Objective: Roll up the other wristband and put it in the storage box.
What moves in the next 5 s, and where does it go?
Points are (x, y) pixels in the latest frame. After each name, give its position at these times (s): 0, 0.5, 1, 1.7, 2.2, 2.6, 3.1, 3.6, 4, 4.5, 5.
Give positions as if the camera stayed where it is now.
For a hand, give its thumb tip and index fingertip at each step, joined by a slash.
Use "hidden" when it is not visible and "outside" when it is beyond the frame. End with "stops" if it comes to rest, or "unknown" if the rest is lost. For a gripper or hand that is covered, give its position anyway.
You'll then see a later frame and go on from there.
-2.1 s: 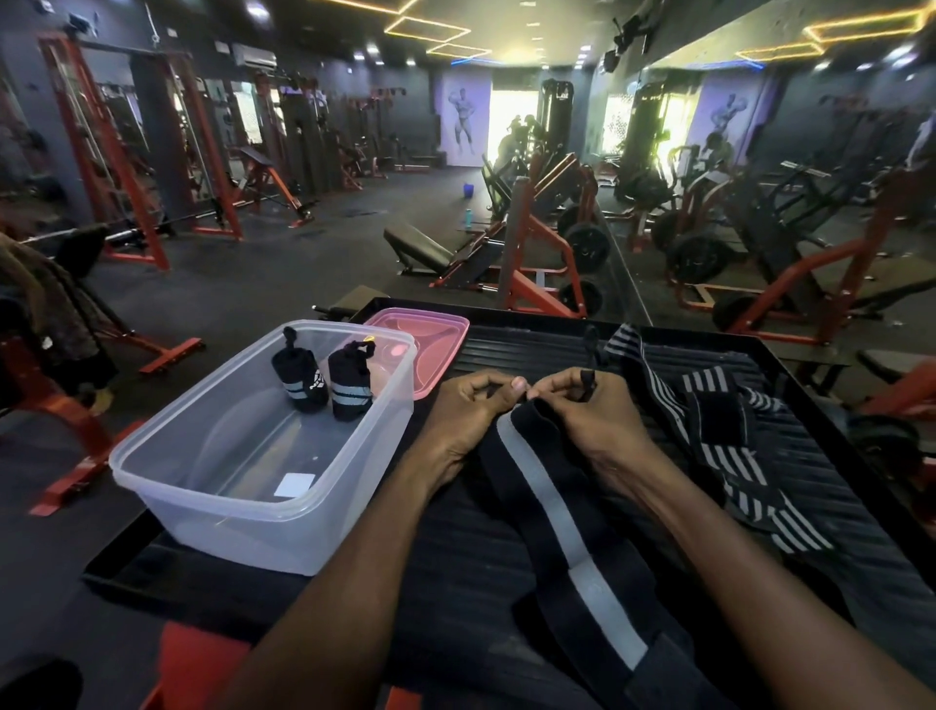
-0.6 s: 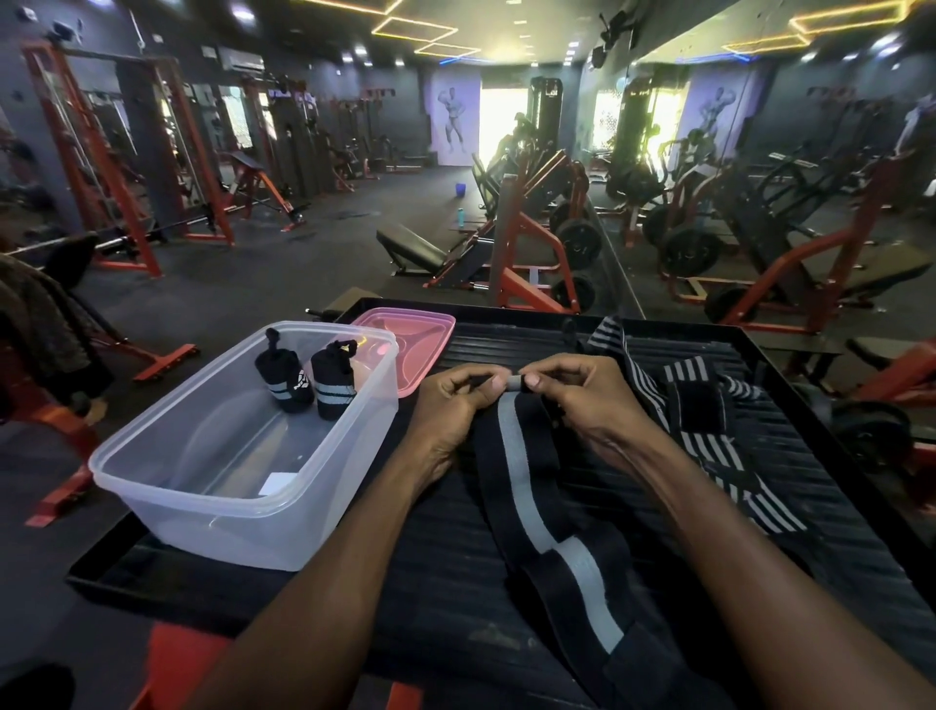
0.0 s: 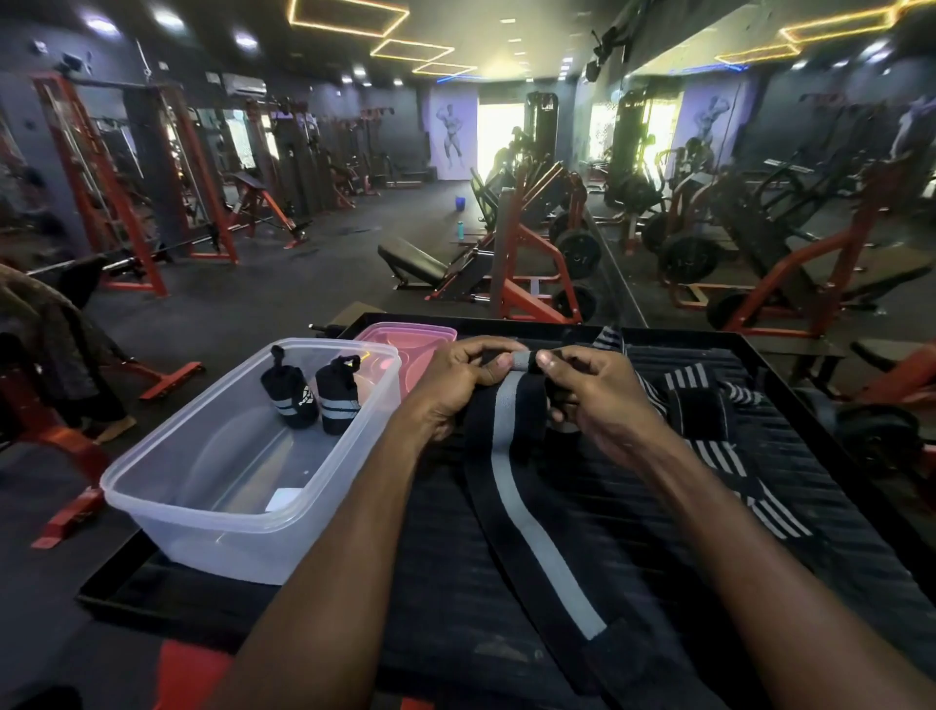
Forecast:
black wrist wrap with one grey stripe: (519, 512) (526, 508) (526, 510) (526, 509) (526, 507) (533, 505) (528, 503) (527, 502) (505, 501) (518, 490) (517, 486)
left hand: (510, 364)/(524, 351) (513, 370)/(524, 356) (517, 377)/(521, 367) (510, 375)/(522, 366) (499, 378)/(516, 364) (519, 376)/(524, 358) (518, 384)/(522, 362) (517, 373)/(518, 363) (517, 364)/(526, 367) (520, 367)/(525, 372) (523, 364)/(526, 377)
right hand: (537, 359)/(530, 375) (544, 361)/(536, 375) (545, 372)/(539, 366) (547, 361)/(532, 350) (543, 374)/(531, 356) (541, 376)/(535, 360) (541, 368)/(536, 368) (539, 365)/(533, 366) (550, 371)/(538, 348) (546, 375)/(539, 356) (539, 382)/(532, 366)

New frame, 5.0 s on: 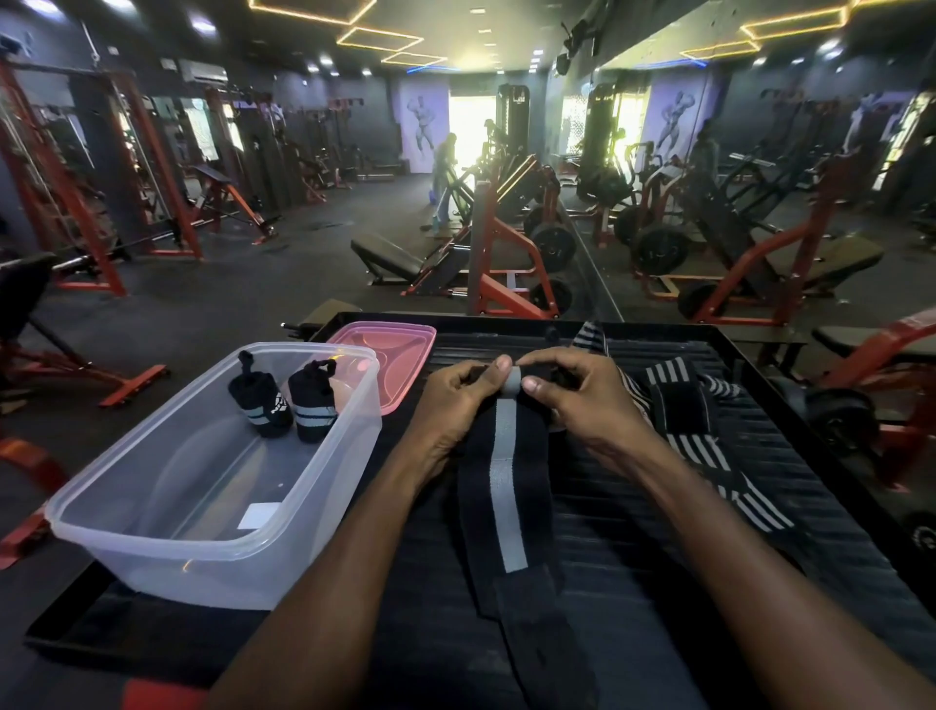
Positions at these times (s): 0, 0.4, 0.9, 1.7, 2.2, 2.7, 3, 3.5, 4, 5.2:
black wrist wrap with one grey stripe: (505, 490) (519, 484) (517, 469) (507, 449) (509, 445) (516, 410) (509, 394) (510, 384) (514, 371) (506, 386)
left hand: (508, 365)/(510, 377) (517, 380)/(516, 372) (511, 373)/(515, 372) (508, 377)/(509, 370) (512, 381)/(511, 371) (508, 379)/(509, 371) (512, 373)/(511, 376) (506, 369)/(508, 361) (511, 369)/(506, 355) (508, 407)/(506, 369)
right hand: (524, 383)/(517, 367) (527, 380)/(522, 370) (524, 378)/(522, 372) (521, 376)/(515, 373) (521, 371)/(512, 377) (512, 380)/(514, 368) (521, 401)/(515, 368) (520, 387)/(517, 360) (527, 383)/(524, 360) (513, 402)/(521, 372)

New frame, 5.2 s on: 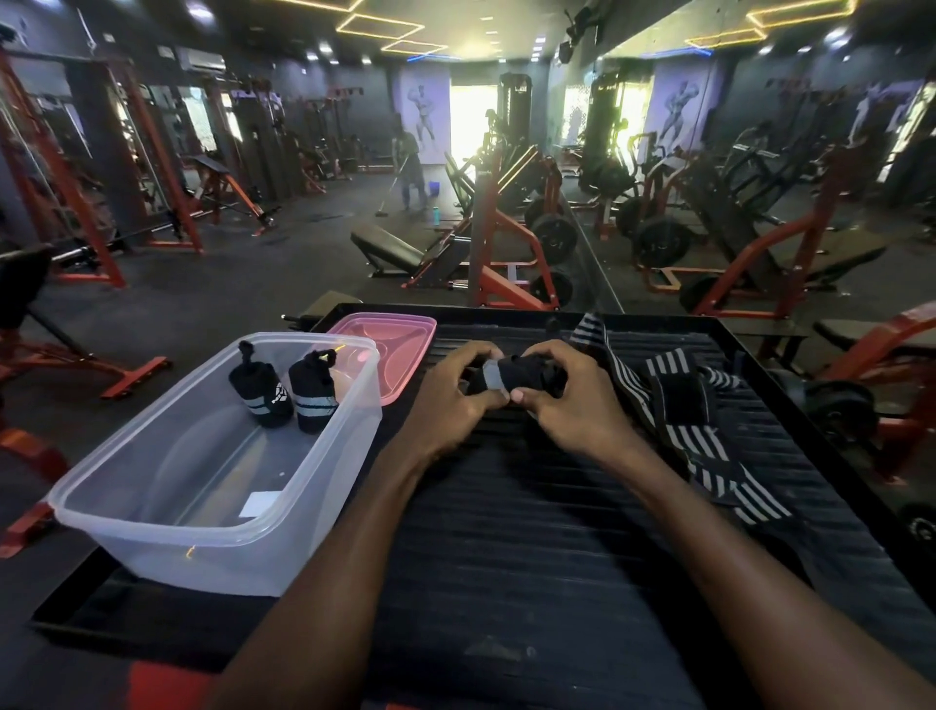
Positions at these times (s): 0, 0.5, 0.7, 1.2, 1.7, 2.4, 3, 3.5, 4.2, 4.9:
black wrist wrap with one grey stripe: (506, 376) (496, 402) (489, 402) (486, 409) (420, 374) (225, 413) (235, 410) (241, 424) stops
left hand: (508, 398)/(506, 360) (491, 435)/(492, 382) (491, 441)/(482, 387) (436, 450)/(435, 411) (320, 336)/(344, 331) (194, 406)/(194, 399) (208, 403)/(203, 385) (204, 392)/(213, 365) (301, 331)/(313, 322) (446, 368)/(451, 375)
right hand: (513, 392)/(521, 363) (492, 423)/(504, 376) (490, 426)/(499, 373) (465, 431)/(490, 406) (390, 369)/(424, 335) (213, 419)/(230, 403) (215, 424)/(239, 399) (308, 372)/(306, 364) (363, 317)/(366, 310) (514, 412)/(538, 383)

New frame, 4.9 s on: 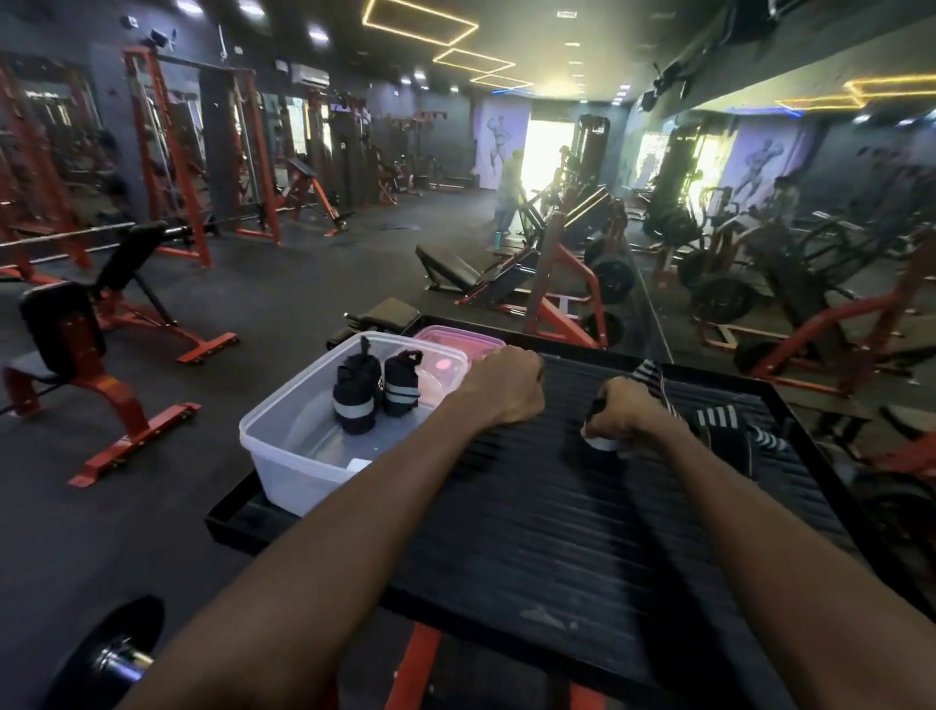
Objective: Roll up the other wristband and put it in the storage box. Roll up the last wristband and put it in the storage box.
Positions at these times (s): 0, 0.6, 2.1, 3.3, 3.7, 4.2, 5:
black wrist wrap with one grey stripe: (601, 436) (463, 330) (395, 399) stops
black wrist wrap with multiple white stripes: (728, 444) (728, 444) (728, 444) (727, 455) (704, 467) (659, 470) (633, 471)
left hand: (529, 386)/(530, 393) (426, 328)/(424, 336) (406, 327)/(407, 332) (647, 453)/(657, 465) (667, 465)/(675, 465) (648, 446)/(644, 454) (665, 391)/(663, 415)
right hand: (575, 434)/(598, 413) (441, 327)/(463, 309) (430, 348)/(432, 341) (731, 477)/(753, 468) (700, 474)/(731, 475) (662, 497)/(671, 492) (645, 415)/(639, 409)

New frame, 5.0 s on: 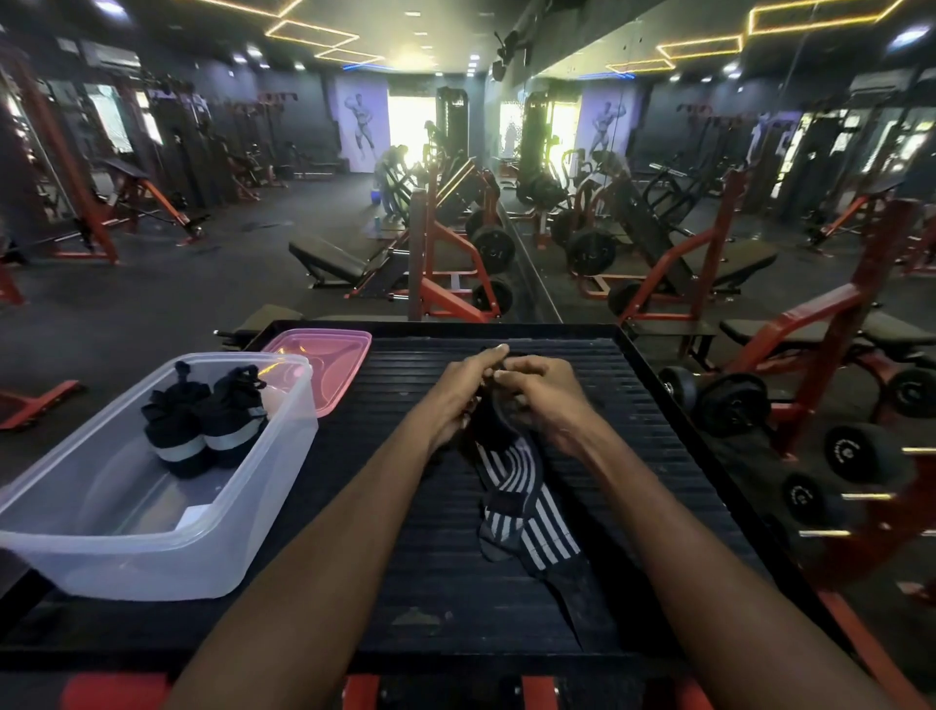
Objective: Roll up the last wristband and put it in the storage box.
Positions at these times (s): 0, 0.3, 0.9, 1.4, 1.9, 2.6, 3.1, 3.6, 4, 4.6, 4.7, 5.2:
black wrist wrap with multiple white stripes: (499, 439) (476, 412) (434, 431) (406, 464) (415, 477) (423, 481) (416, 481) (424, 475) (427, 477) (434, 467) stops
left hand: (511, 355)/(515, 379) (474, 375)/(485, 383) (420, 411)/(453, 417) (409, 426)/(444, 416) (428, 362)/(438, 384) (428, 398)/(431, 394) (428, 392)/(428, 388) (429, 395)/(430, 388) (428, 400)/(427, 388) (430, 385)/(429, 377) (432, 384)/(432, 379) (437, 385)/(437, 379)
right hand: (496, 383)/(490, 378) (521, 370)/(525, 359) (467, 402)/(453, 410) (452, 407)/(445, 410) (446, 391)/(440, 383) (439, 392)/(435, 389) (442, 384)/(441, 385) (443, 394)/(443, 389) (444, 392)/(442, 387) (446, 393)/(442, 379) (448, 393)/(443, 378) (453, 387)/(447, 371)

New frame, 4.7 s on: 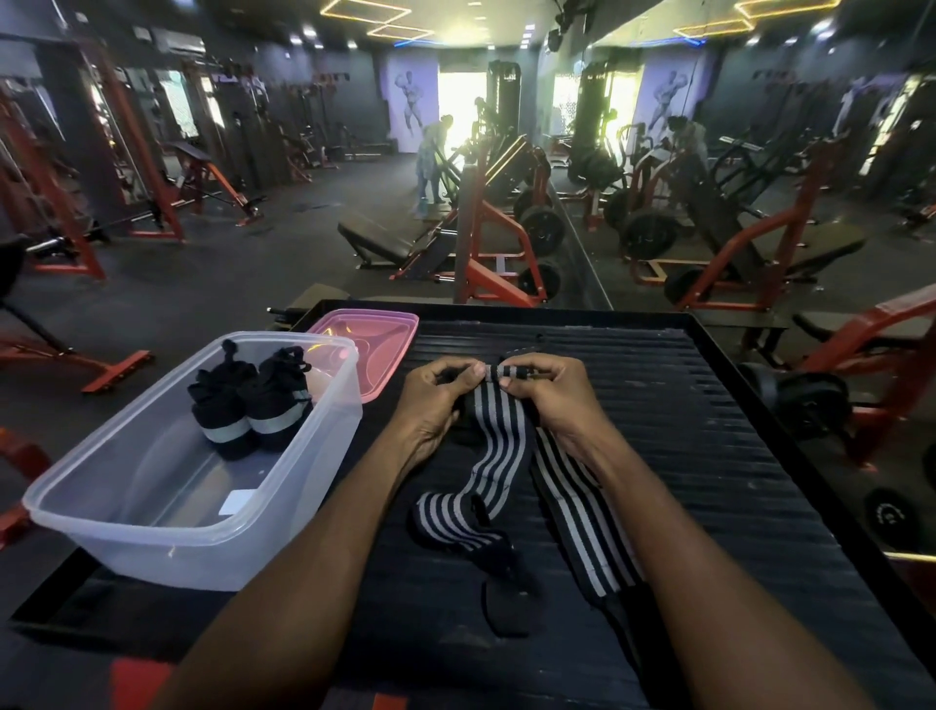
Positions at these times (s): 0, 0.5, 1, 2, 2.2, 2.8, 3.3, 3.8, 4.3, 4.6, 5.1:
black wrist wrap with multiple white stripes: (490, 471) (490, 470) (508, 481) (505, 473) (502, 473) (492, 461) (486, 456) (506, 444) (501, 436) (506, 427) (508, 427)
right hand: (502, 384)/(498, 368) (508, 378)/(503, 361) (509, 379)/(500, 358) (508, 373)/(503, 352) (507, 376)/(501, 354) (508, 373)/(503, 353) (510, 378)/(504, 354) (512, 367)/(507, 351) (509, 370)/(505, 359) (511, 381)/(510, 357) (510, 367)/(503, 358)

